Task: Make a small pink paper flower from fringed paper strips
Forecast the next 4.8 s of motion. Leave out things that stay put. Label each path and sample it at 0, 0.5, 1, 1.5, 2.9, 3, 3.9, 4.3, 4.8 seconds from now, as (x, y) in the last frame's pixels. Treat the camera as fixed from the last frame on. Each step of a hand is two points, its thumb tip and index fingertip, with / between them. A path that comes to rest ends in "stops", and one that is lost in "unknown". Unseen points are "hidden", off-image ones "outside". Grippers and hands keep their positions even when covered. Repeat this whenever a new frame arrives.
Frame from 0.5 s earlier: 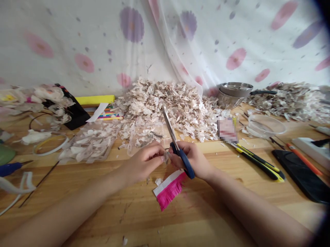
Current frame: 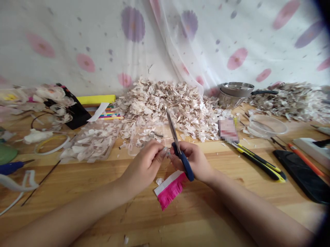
blue-handled scissors: (178, 148) (181, 146) (180, 148) (178, 145) (164, 161) (162, 161) (165, 159) (166, 155) (172, 153)
small whitish petal: (167, 153) (166, 151) (166, 152) (155, 140) (148, 137) (148, 136) (149, 137) (148, 133) (147, 131)
left hand: (166, 151)/(167, 156) (165, 148)/(167, 151) (162, 151)/(162, 156) (153, 140)/(153, 145) (144, 133)/(145, 144) (143, 133)/(144, 143) (145, 134)/(145, 144) (143, 132)/(143, 141) (143, 130)/(143, 137)
right hand: (170, 160)/(174, 157) (170, 157)/(174, 155) (166, 159)/(174, 159) (164, 152)/(172, 156) (149, 178)/(157, 170) (147, 181)/(157, 170) (156, 168)/(163, 171) (157, 169)/(171, 172) (163, 165)/(179, 167)

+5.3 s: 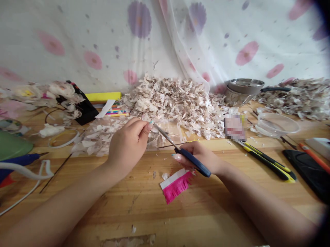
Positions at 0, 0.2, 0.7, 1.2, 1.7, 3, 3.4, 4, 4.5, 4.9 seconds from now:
blue-handled scissors: (178, 150) (179, 150) (181, 149) (182, 150) (184, 142) (191, 133) (189, 134) (189, 134) (186, 138) (187, 146)
pink and white fringed paper strip: (176, 185) (176, 185) (176, 185) (176, 185) (176, 185) (176, 185) (176, 185) (176, 185) (180, 177) (178, 191)
right hand: (171, 161)/(187, 164) (173, 162)/(189, 164) (175, 161)/(189, 166) (177, 159)/(193, 165) (178, 149)/(193, 157) (183, 136)/(192, 145) (182, 138)/(192, 146) (183, 137)/(190, 146) (181, 142)/(190, 147) (191, 151)/(196, 153)

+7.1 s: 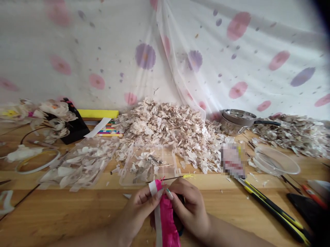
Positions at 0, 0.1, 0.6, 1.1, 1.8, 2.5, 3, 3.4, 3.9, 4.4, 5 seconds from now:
pink and white fringed paper strip: (164, 215) (163, 215) (160, 220) (156, 221) (153, 221) (154, 223) (159, 220) (171, 223) (171, 225) (170, 227) (169, 232)
left hand: (163, 193)/(167, 199) (163, 193)/(167, 199) (169, 203)/(171, 213) (168, 204)/(172, 210) (167, 200)/(169, 209) (168, 200)/(169, 208) (167, 204)/(173, 198) (169, 206)/(169, 209) (169, 205)/(168, 215) (169, 207)/(170, 214) (170, 212)/(171, 219)
right hand: (169, 194)/(165, 198) (169, 195)/(164, 197) (165, 204)/(160, 198) (163, 208)/(156, 200) (164, 206)/(161, 201) (164, 201)/(161, 203) (165, 199)/(168, 203) (167, 194)/(164, 197) (166, 196)/(170, 198) (167, 199)/(164, 199) (166, 210)/(171, 206)

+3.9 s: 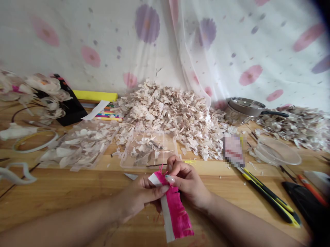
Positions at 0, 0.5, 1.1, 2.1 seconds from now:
pink and white fringed paper strip: (173, 206) (171, 208) (170, 212) (172, 199)
left hand: (170, 188)/(169, 197) (170, 190)/(170, 196) (171, 195)/(171, 200) (169, 182)/(167, 191)
right hand: (167, 180)/(171, 181) (169, 182)/(165, 182) (167, 193)/(173, 189) (170, 175)/(172, 178)

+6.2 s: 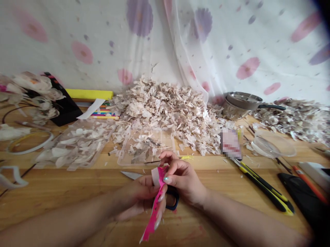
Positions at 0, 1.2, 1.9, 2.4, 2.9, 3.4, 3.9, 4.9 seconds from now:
pink and white fringed paper strip: (157, 204) (164, 188) (158, 192) (153, 203) (154, 203) (159, 200) (159, 199) (161, 199)
right hand: (163, 182)/(167, 182) (164, 167)/(161, 166) (165, 178)/(161, 172) (161, 185)/(156, 180) (163, 180)/(160, 178) (162, 179)/(160, 174) (163, 179)/(162, 177) (163, 180)/(165, 177)

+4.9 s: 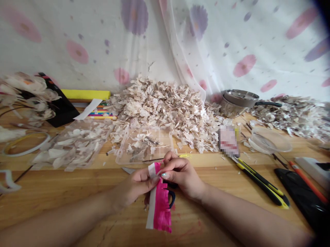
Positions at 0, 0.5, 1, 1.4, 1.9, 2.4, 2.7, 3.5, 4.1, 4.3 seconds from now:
pink and white fringed paper strip: (159, 197) (158, 196) (161, 196) (164, 196) (160, 189) (159, 193) stops
left hand: (163, 180)/(169, 176) (160, 179)/(167, 173) (162, 179)/(169, 177) (163, 179)/(166, 180) (158, 177)/(164, 175) (158, 180)/(163, 181) (158, 178)/(164, 177) (158, 178)/(162, 180) (160, 180)/(165, 181) (161, 181)/(167, 181)
right hand: (161, 178)/(163, 175) (162, 178)/(158, 172) (163, 174)/(162, 175) (164, 173)/(166, 175) (168, 159)/(166, 162) (162, 172)/(159, 176) (163, 170)/(165, 178) (164, 172)/(165, 179) (165, 172)/(161, 177) (161, 176)/(160, 178)

